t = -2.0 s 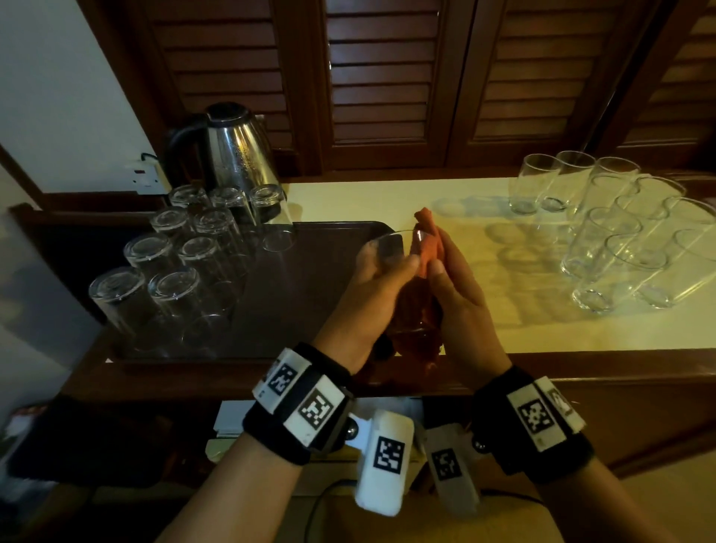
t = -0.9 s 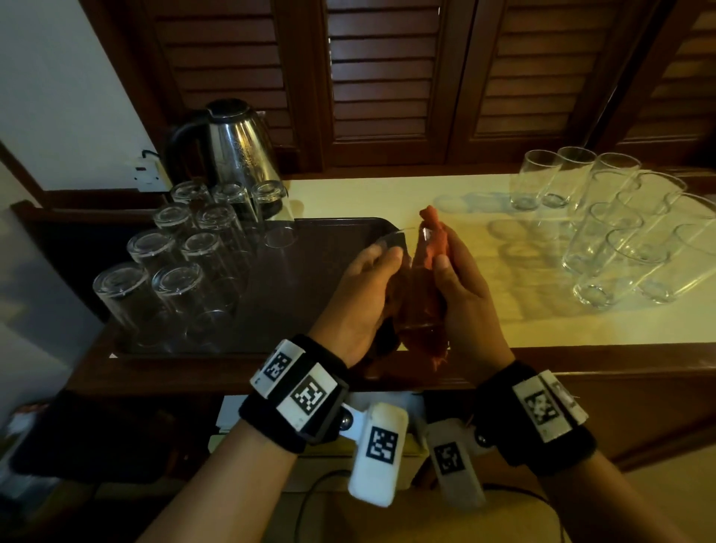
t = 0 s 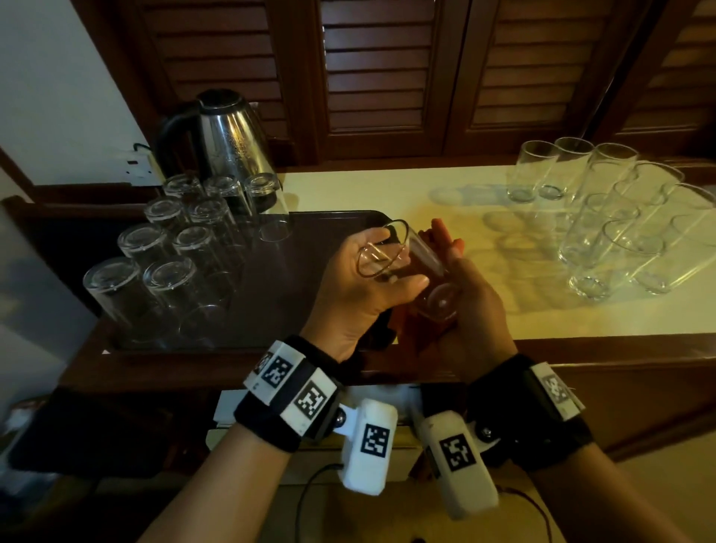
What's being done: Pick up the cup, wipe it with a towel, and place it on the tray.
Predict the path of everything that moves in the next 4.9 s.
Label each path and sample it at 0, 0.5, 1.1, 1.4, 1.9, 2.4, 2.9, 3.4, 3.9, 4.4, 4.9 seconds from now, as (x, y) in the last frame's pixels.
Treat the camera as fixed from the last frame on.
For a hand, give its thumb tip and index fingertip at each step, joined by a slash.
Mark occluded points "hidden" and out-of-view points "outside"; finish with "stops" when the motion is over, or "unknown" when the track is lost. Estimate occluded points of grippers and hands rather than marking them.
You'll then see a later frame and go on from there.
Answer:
clear drinking glass: (409, 270) (403, 264) (390, 265) (359, 261) (363, 293) (366, 307) (366, 300) (361, 267) (362, 268) (362, 260) (349, 262)
pinkish-red towel: (431, 289) (415, 290) (403, 323) (415, 310) (402, 269) (396, 309) (387, 293) (367, 277) (367, 275) (368, 265) (372, 260)
left hand: (424, 292)/(387, 239) (417, 279)/(385, 229) (415, 276)/(380, 226) (396, 262)/(368, 231) (395, 312)/(385, 280) (393, 339)/(394, 291) (388, 324)/(392, 290) (367, 306)/(355, 228) (371, 303)/(350, 232) (375, 305)/(350, 229) (353, 285)/(351, 242)
right hand: (448, 244)/(426, 234) (444, 250)/(423, 229) (402, 254)/(386, 266) (420, 260)/(405, 268) (406, 267)/(387, 244) (422, 317)/(382, 289) (374, 326)/(376, 298) (374, 285)/(378, 275) (370, 281)/(374, 273) (373, 268)/(374, 261) (368, 277)/(365, 262)

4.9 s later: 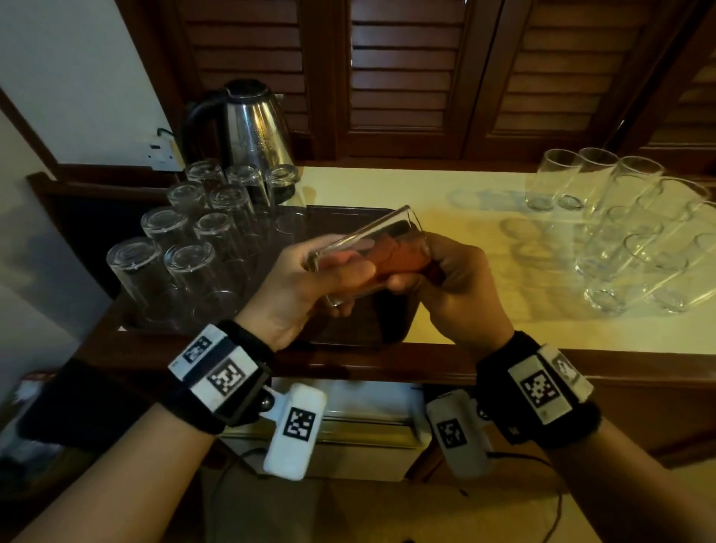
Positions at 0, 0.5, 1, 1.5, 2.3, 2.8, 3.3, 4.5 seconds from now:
clear drinking glass: (369, 256) (366, 249) (377, 250) (366, 234) (367, 260) hidden hidden hidden
pinkish-red towel: (392, 256) (378, 256) (378, 257) (370, 240) (366, 259) hidden hidden hidden
left hand: (373, 278)/(371, 237) (379, 281)/(357, 231) (377, 286)/(364, 214) (368, 266)/(356, 201) (364, 279)/(352, 223) unknown
right hand: (387, 273)/(385, 257) (382, 268)/(379, 257) (391, 262)/(388, 254) (380, 251)/(379, 231) (380, 268)/(367, 257) unknown

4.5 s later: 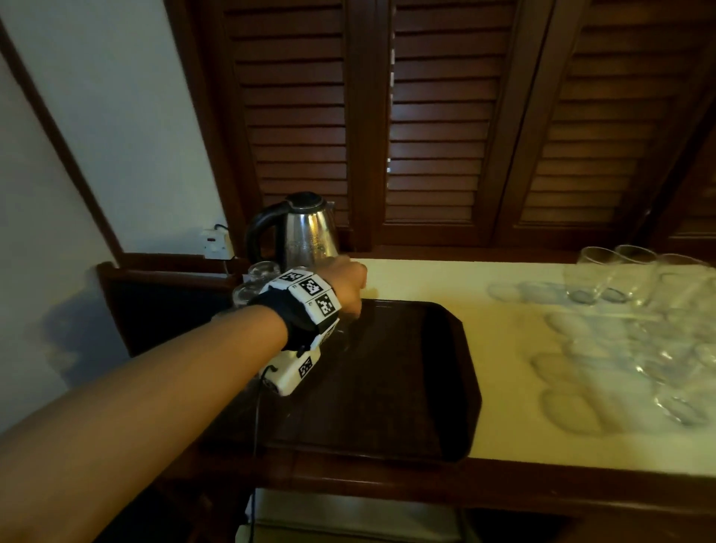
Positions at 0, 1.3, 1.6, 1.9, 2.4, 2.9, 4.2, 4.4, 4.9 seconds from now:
clear drinking glass: (696, 387) hidden hidden (618, 386) (481, 356) (432, 322) (444, 278) (428, 274) (394, 277)
pinkish-red towel: hidden hidden hidden (671, 359) (515, 341) (459, 340) (462, 286) (440, 281) (408, 280)

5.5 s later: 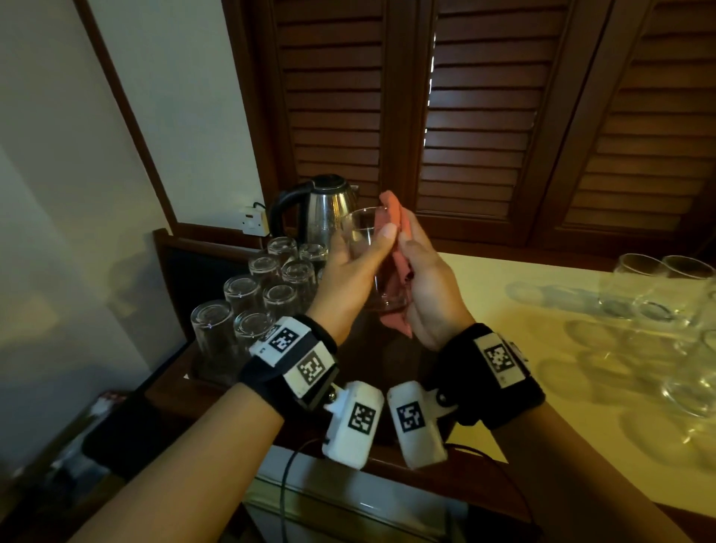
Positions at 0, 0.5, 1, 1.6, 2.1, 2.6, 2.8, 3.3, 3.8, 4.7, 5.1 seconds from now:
clear drinking glass: (377, 260) (391, 261) (398, 267) (395, 268) (406, 269) (403, 273) (398, 256) (414, 264) (418, 271) (386, 282) (376, 298)
pinkish-red towel: (395, 260) (398, 278) (405, 287) (418, 270) (420, 287) (418, 317) (429, 310) (440, 301) (438, 312) (459, 295) (419, 281)
left hand: (393, 226)/(379, 219) (385, 224)/(403, 233) (397, 230)/(399, 231) (422, 239)/(398, 224) (425, 237)/(429, 239) (425, 247)/(429, 258) (407, 227)/(410, 246) (442, 290)/(409, 238) (446, 298)/(418, 247) (420, 291)/(405, 239) (421, 313)/(419, 264)
right hand: (399, 229)/(384, 207) (421, 244)/(393, 228) (425, 251)/(402, 232) (425, 240)/(418, 208) (434, 246)/(410, 232) (432, 265)/(399, 261) (406, 295)/(428, 275) (463, 276)/(443, 254) (456, 286)/(438, 281) (485, 261)/(477, 246) (433, 292)/(407, 265)

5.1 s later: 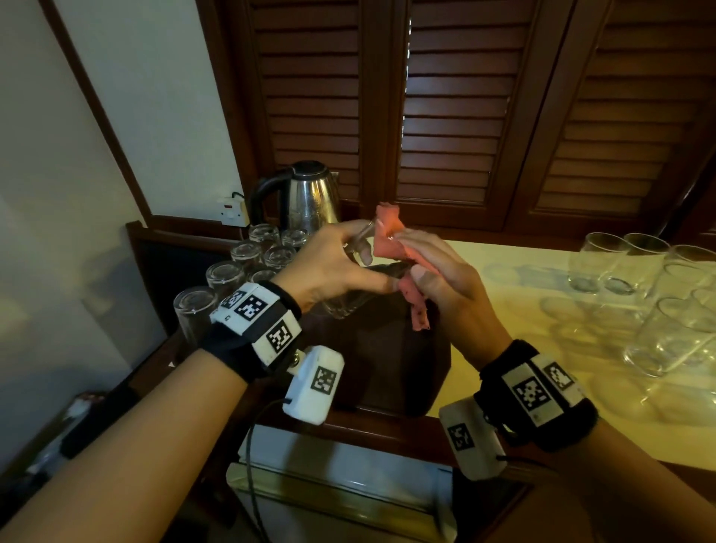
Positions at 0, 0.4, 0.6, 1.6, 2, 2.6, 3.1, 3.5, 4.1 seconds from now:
clear drinking glass: (360, 274) (367, 281) (374, 277) (395, 254) (389, 260) (393, 254) (396, 254) (389, 263) (383, 274)
pinkish-red towel: (401, 257) (404, 280) (407, 275) (406, 257) (391, 270) (400, 260) (403, 263) (398, 269) (395, 281)
left hand: (403, 286)/(400, 241) (408, 306)/(411, 253) (411, 303)/(418, 246) (391, 272)/(401, 254) (385, 298)/(384, 223) (393, 271)/(385, 237) (398, 275)/(389, 244) (384, 275)/(387, 241) (392, 295)/(377, 274)
right hand: (414, 267)/(388, 243) (422, 262)/(412, 253) (423, 262)/(423, 245) (415, 263)/(413, 242) (397, 279)/(389, 256) (397, 280)/(394, 246) (400, 286)/(396, 247) (395, 287)/(393, 254) (391, 301)/(384, 274)

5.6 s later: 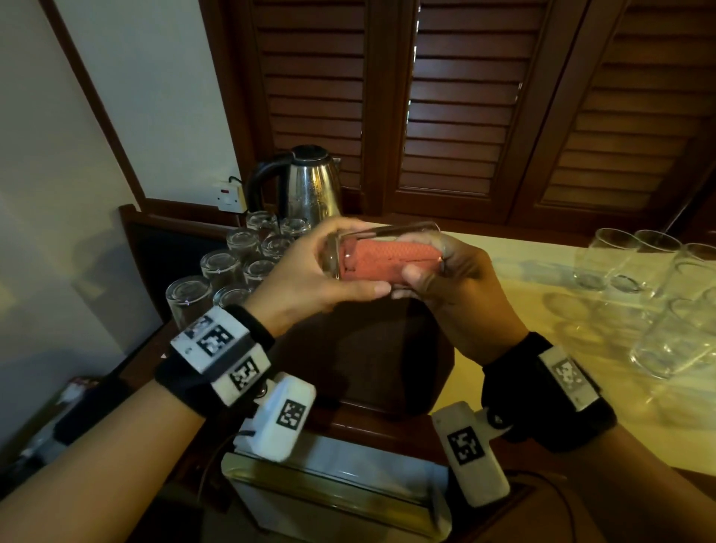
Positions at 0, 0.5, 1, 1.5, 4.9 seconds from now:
clear drinking glass: (386, 255) (363, 261) (370, 292) hidden hidden
pinkish-red towel: (387, 260) (373, 267) (377, 295) hidden hidden
left hand: (389, 284)/(374, 228) (366, 276)/(357, 248) (350, 324)/(362, 249) unknown
right hand: (404, 268)/(391, 246) (384, 270)/(373, 249) (400, 293)/(381, 278) unknown

